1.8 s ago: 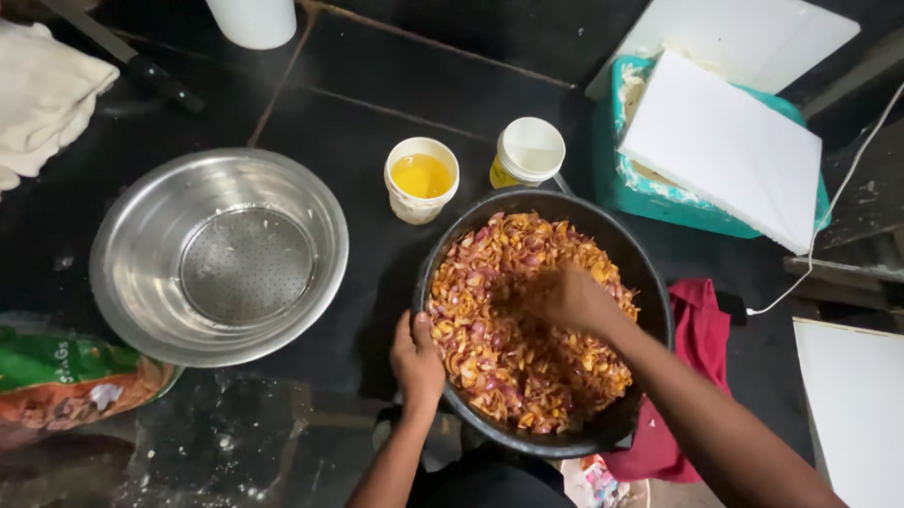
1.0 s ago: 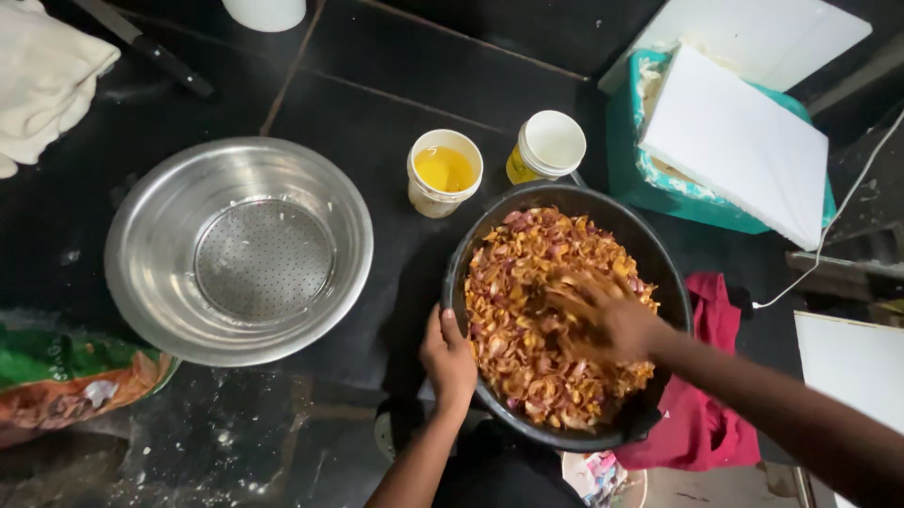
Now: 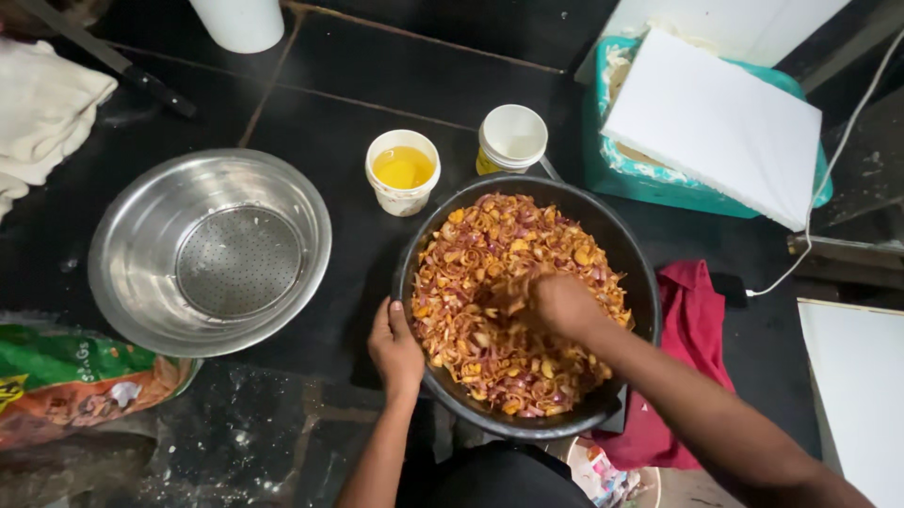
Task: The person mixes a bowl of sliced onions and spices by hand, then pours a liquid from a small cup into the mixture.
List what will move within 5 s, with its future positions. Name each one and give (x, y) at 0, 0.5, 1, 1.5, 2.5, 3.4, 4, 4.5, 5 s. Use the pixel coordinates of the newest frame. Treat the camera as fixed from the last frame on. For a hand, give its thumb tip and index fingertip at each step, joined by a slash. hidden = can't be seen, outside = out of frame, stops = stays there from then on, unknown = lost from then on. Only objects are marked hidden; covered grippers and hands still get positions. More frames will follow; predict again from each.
large black mixing bowl: (527, 306) (520, 305) (518, 303) (516, 299) (520, 302) (509, 289) (517, 294) (522, 295) (527, 289)
right hand: (520, 316)/(537, 310) (529, 333)/(538, 298) (487, 286)/(507, 281) (468, 336)/(454, 329) (529, 298)/(545, 302) (551, 268)/(553, 298) (540, 235)/(553, 247) (525, 227)/(545, 229) (520, 264)/(520, 256)

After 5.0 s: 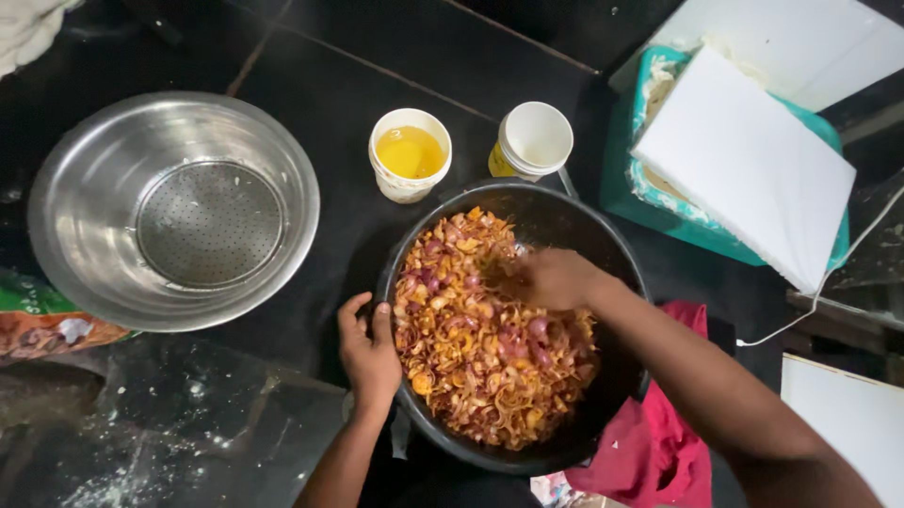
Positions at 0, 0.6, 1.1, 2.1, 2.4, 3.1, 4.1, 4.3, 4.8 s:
large black mixing bowl: (514, 327) (506, 322) (498, 323) (516, 327) (517, 324) (513, 337) (531, 315) (524, 319) (516, 323)
spiced sliced onions: (489, 333) (503, 332) (487, 330) (497, 317) (491, 313) (514, 332) (510, 323) (500, 325) (503, 329)
left hand: (382, 310)/(368, 298) (379, 306)/(367, 291) (375, 309)/(364, 293) (384, 296)/(379, 281) (383, 296)/(377, 282) (398, 251)/(395, 239) (389, 321)/(388, 320) (388, 325)/(385, 317) (375, 325)/(377, 318)
right hand: (512, 295)/(512, 283) (555, 266)/(539, 280) (547, 293)/(541, 288) (493, 378)/(510, 283) (543, 298)/(554, 289) (570, 300)/(572, 285) (523, 266)/(517, 263) (457, 203)/(462, 210) (504, 292)/(497, 226)

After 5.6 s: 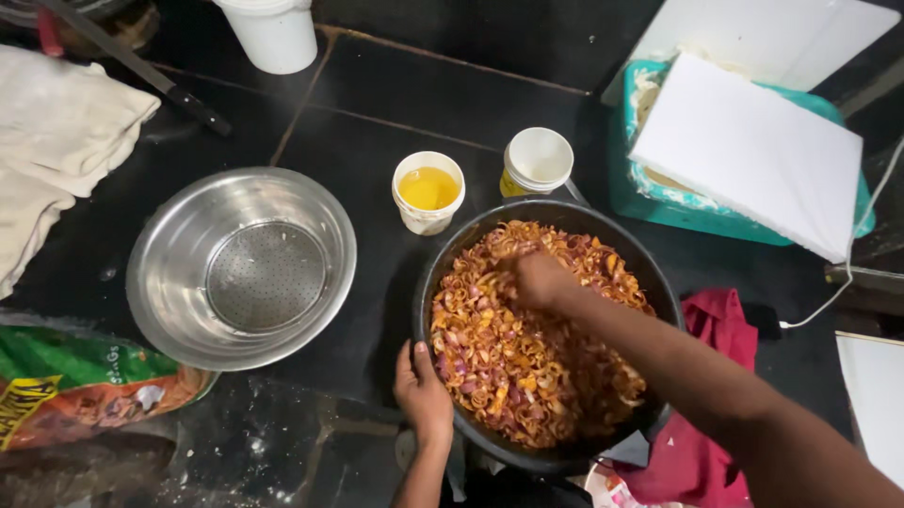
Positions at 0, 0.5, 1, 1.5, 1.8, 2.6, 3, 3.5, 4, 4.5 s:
right hand: (517, 295)/(499, 273) (596, 254)/(585, 240) (505, 246)/(523, 232) (484, 358)/(466, 337) (543, 373)/(517, 303) (535, 330)/(538, 322) (499, 363)/(483, 301) (550, 384)/(521, 363) (484, 361)/(484, 354) (529, 338)/(558, 325)

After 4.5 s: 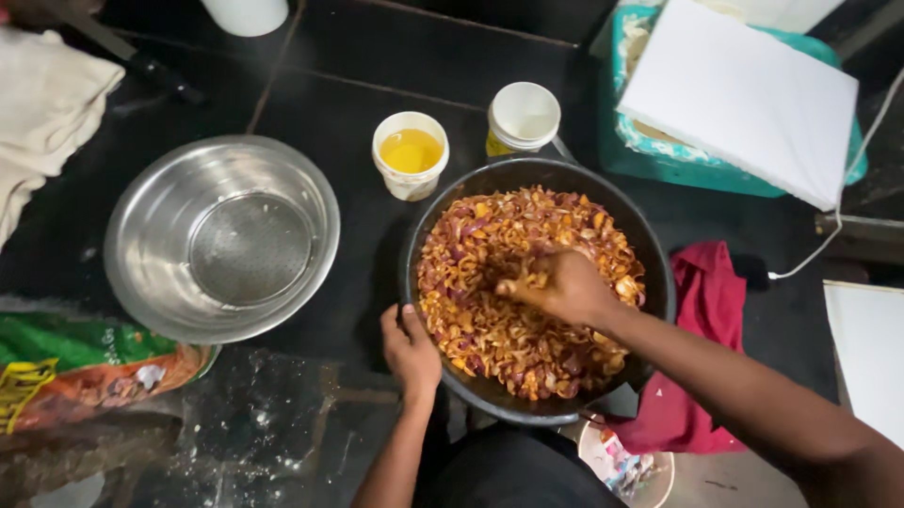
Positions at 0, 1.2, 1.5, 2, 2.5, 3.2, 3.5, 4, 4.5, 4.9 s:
large black mixing bowl: (538, 289) (537, 300) (541, 297) (542, 295) (545, 293) (543, 289) (545, 285) (545, 312) (531, 311) (539, 306)
spiced sliced onions: (528, 291) (525, 299) (530, 294) (534, 288) (535, 287) (545, 278) (555, 270) (535, 302) (549, 313) (549, 313)
left hand: (410, 312)/(407, 309) (409, 316)/(407, 312) (416, 313)/(412, 310) (419, 314)/(419, 311) (419, 314)/(417, 312) (419, 307)/(417, 306) (417, 318)/(423, 324) (446, 239)/(433, 232) (437, 357)/(423, 352) (431, 244)/(417, 246)
right hand: (515, 298)/(544, 285) (540, 322)/(542, 305) (565, 302)/(572, 287) (594, 271)/(592, 252) (491, 286)/(502, 258) (592, 307)/(594, 307) (588, 292)/(585, 272) (573, 355)/(576, 333) (664, 337)/(667, 311) (621, 335)/(632, 304)

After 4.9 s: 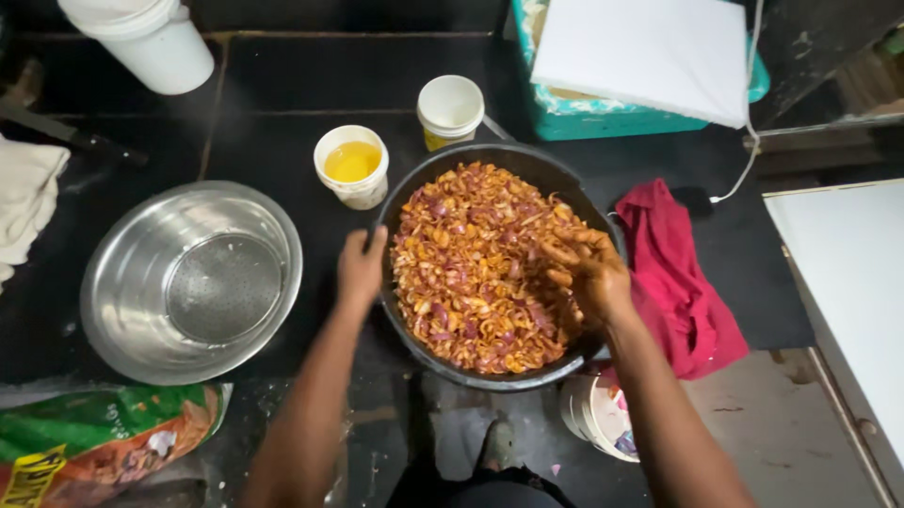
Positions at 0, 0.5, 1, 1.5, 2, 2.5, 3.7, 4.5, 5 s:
large black mixing bowl: (499, 265) (499, 262) (514, 257) (517, 260) (510, 257) (511, 256) (502, 259) (501, 251) (513, 263)
left hand: (380, 232)/(370, 238) (396, 300)/(393, 309) (399, 237)/(396, 246) (398, 272)/(394, 276) (406, 297)/(398, 291) (411, 286)/(404, 284) (405, 283)/(399, 280) (399, 273)/(392, 278) (348, 184)/(350, 207)
right hand: (575, 268)/(577, 237) (543, 252)/(548, 231) (560, 274)/(570, 252) (597, 285)/(612, 270) (538, 296)/(530, 295) (496, 398)/(550, 339) (571, 357)/(579, 360) (483, 389)/(483, 352) (571, 307)/(568, 298)

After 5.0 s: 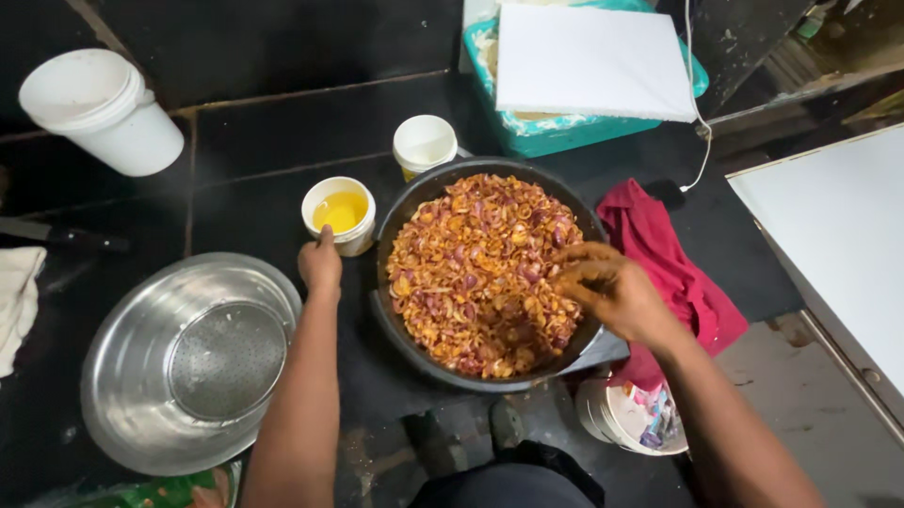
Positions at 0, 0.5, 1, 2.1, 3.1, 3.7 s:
small white cup of yellow oil: (339, 214) (316, 212) (367, 173) (446, 135) (446, 171) (427, 157)
left hand: (325, 227)/(330, 250) (294, 224)/(302, 230) (335, 182)/(338, 193) (429, 134)/(415, 151) (423, 175)/(413, 192) (399, 158)/(405, 174)
right hand: (563, 292)/(559, 285) (541, 268)/(543, 259) (501, 224)/(493, 202) (485, 167)/(472, 165) (500, 180)/(480, 194) (482, 173)/(473, 183)

